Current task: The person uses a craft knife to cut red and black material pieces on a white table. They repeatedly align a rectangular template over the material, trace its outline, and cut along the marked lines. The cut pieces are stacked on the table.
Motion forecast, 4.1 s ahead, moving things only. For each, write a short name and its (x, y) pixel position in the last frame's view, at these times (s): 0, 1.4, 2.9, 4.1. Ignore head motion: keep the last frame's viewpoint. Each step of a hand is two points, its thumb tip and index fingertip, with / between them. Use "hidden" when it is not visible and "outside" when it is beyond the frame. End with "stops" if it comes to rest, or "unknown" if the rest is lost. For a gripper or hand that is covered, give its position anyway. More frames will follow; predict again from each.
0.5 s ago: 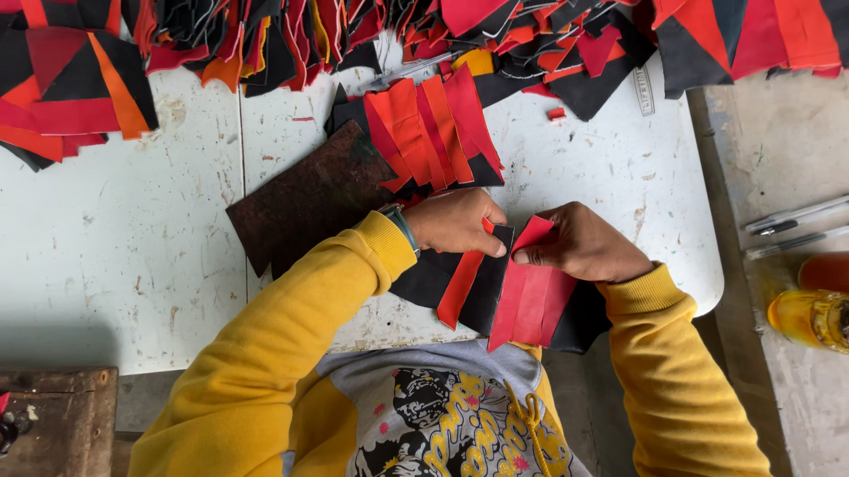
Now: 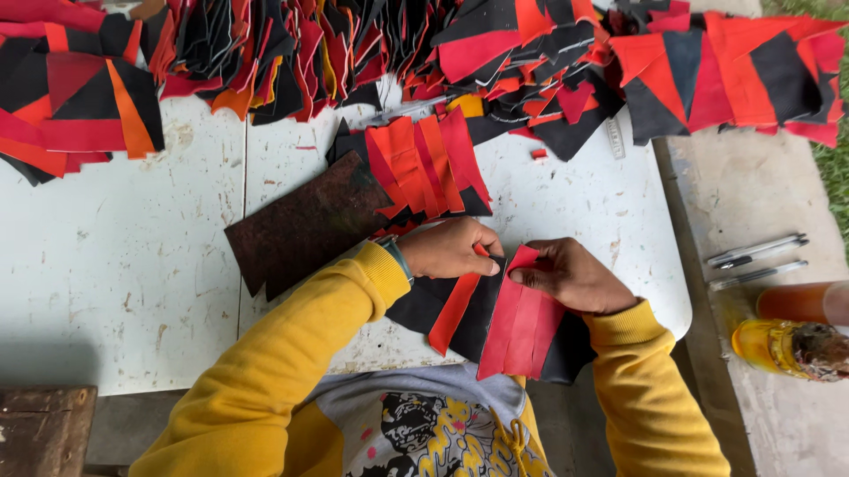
red and black patchwork sheet: (494, 318) (486, 338) (536, 155) (505, 155)
left hand: (497, 273)/(491, 264) (487, 298)/(486, 287) (506, 194)/(496, 182) (480, 192)/(470, 179)
right hand: (513, 278)/(517, 268) (499, 307)/(496, 289) (537, 201)/(577, 152) (515, 204)/(545, 154)

